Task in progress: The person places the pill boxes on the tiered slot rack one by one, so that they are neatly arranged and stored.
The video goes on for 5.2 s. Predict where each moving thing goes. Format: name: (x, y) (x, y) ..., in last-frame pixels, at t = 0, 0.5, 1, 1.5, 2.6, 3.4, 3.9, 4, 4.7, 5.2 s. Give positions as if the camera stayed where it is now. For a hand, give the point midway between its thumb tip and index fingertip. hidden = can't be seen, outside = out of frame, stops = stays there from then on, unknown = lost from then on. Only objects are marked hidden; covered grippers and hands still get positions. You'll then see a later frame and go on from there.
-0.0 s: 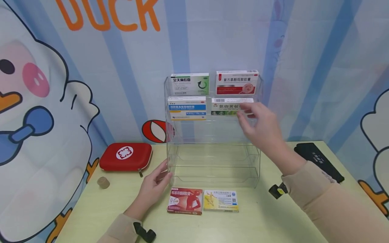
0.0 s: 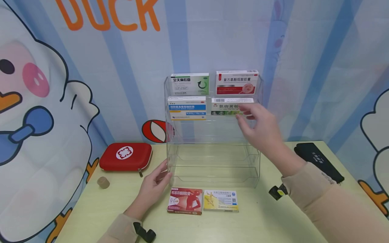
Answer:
yellow and white pill box: (221, 200) (221, 200) (221, 200) (221, 200) (223, 201) (219, 168) (206, 136) (204, 133) (197, 128) (191, 132)
right hand: (234, 113) (224, 136) (219, 171) (221, 189) (229, 190) (228, 164) (217, 136) (215, 133) (205, 127) (199, 129)

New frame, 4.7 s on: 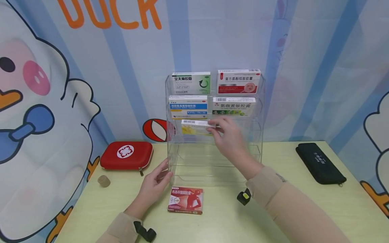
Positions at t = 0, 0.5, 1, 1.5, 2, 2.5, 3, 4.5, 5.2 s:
yellow and white pill box: (198, 128) (192, 131) stops
red pill box with human figure: (185, 200) (185, 200) (185, 200) (185, 200) (185, 200) (185, 200) (185, 200) (193, 196) (217, 151)
right hand: (206, 126) (201, 128) (198, 130) (200, 129) (200, 136) (190, 165) (191, 181) (198, 183) (226, 147)

